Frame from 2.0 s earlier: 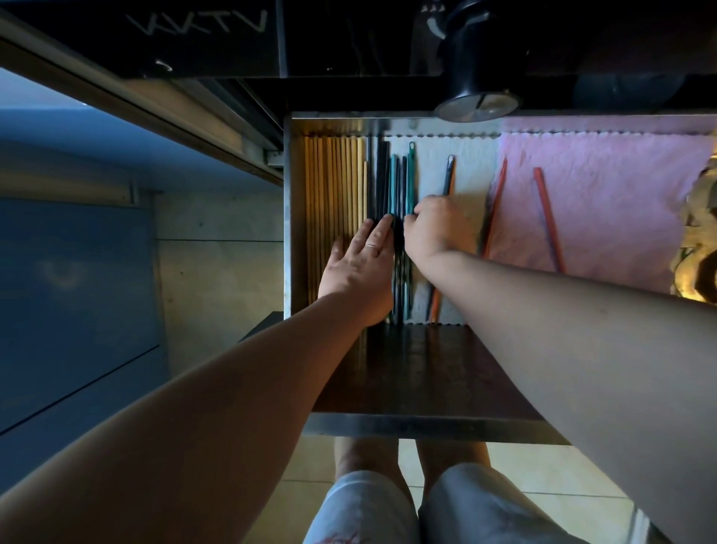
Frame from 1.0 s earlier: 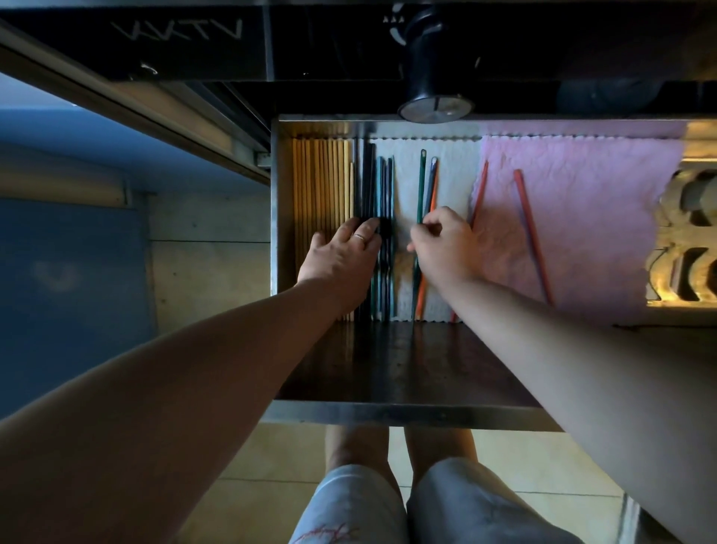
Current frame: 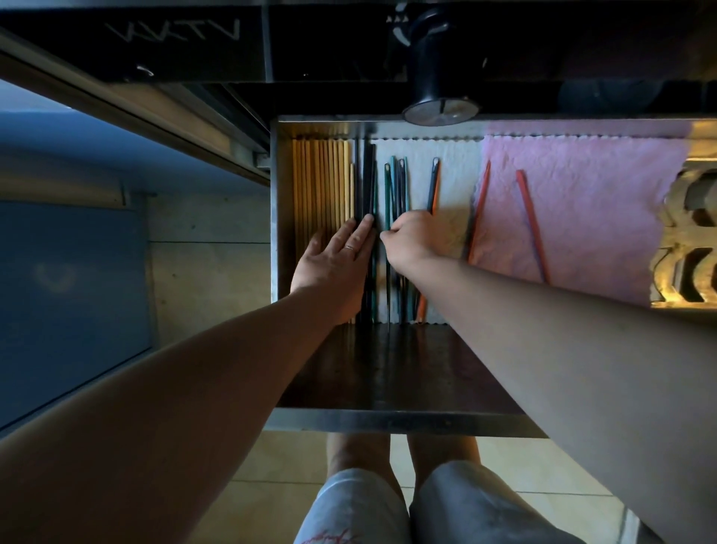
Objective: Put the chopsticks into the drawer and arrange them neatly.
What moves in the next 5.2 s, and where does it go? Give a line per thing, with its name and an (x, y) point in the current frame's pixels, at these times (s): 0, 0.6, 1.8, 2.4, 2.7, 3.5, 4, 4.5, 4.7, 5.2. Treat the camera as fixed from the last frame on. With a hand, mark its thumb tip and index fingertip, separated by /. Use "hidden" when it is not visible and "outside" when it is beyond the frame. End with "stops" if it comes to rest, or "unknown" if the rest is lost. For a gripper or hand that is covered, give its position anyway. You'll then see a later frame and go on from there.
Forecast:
dark silver-tipped chopstick: (426, 240) (426, 240) (426, 240) (426, 240) (426, 240) (426, 240) (426, 240) (424, 241) (422, 241) (402, 240)
left hand: (353, 276)/(374, 220) (356, 270)/(374, 216) (370, 264)/(391, 208) (363, 274)/(392, 218) (360, 275)/(387, 220) (372, 275)/(394, 223) (380, 278)/(403, 220) (380, 279)/(405, 224) (380, 278)/(405, 223) (379, 273)/(401, 220)
right hand: (386, 231)/(396, 239) (399, 240)/(385, 238) (424, 216)/(420, 206) (408, 216)/(412, 219) (411, 211)/(418, 226) (429, 226)/(423, 226) (448, 228)/(443, 220) (436, 223)/(431, 214) (434, 225)/(437, 239) (425, 230)/(414, 232)

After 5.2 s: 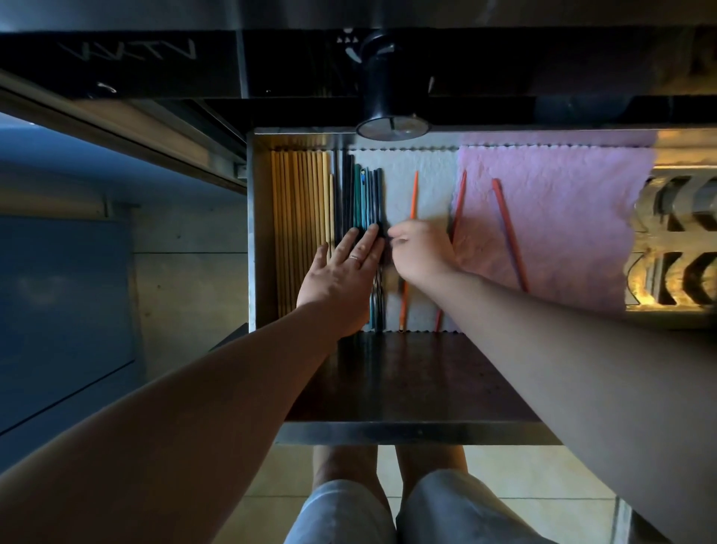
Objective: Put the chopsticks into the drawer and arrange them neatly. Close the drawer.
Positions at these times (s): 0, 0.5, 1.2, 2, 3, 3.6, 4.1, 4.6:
stainless steel drawer: (476, 283) (476, 283) (476, 283) (476, 283) (476, 283) (476, 283) (476, 283) (543, 259)
orange chopstick: (410, 250) (410, 250) (410, 250) (410, 250) (395, 251) (410, 252) stops
red chopstick: (451, 250) (451, 250) (458, 251) (391, 250) (385, 251) (399, 253) stops
red chopstick: (514, 248) (514, 248) (516, 250) (410, 249) (390, 250) (404, 252) stops
left hand: (359, 282)/(380, 229) (377, 276)/(399, 243) (452, 270)/(441, 267) (396, 261)/(380, 280) (356, 284)/(382, 231) (371, 300)/(380, 242) (476, 392)/(459, 351) (500, 531)/outside
right hand: (404, 239)/(393, 240) (474, 239)/(462, 238) (510, 246)/(517, 242) (403, 248)/(402, 249) (411, 243)/(401, 253) (410, 258)/(412, 243) (554, 342)/(539, 332) (694, 483)/(626, 461)

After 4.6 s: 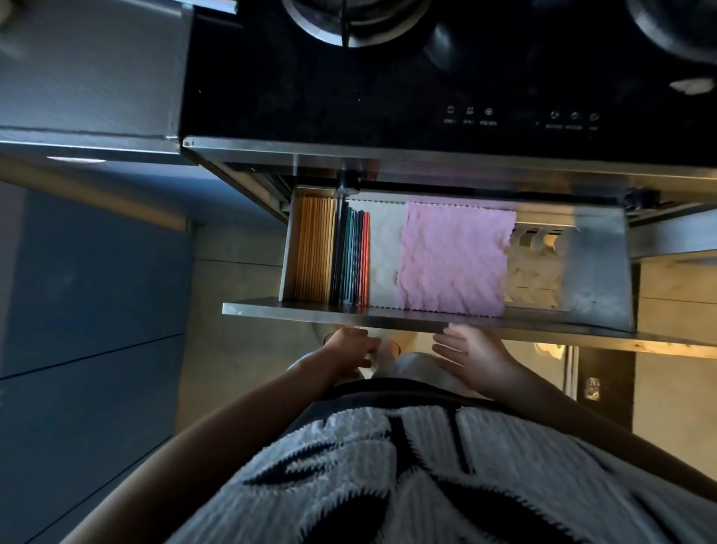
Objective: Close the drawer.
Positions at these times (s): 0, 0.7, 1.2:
stainless steel drawer: (454, 269) (456, 253) (459, 219)
left hand: (380, 348)/(378, 351) (387, 308)/(391, 305) (401, 243)/(404, 234)
right hand: (449, 324)/(438, 329) (455, 304)/(446, 303) (457, 239)/(452, 233)

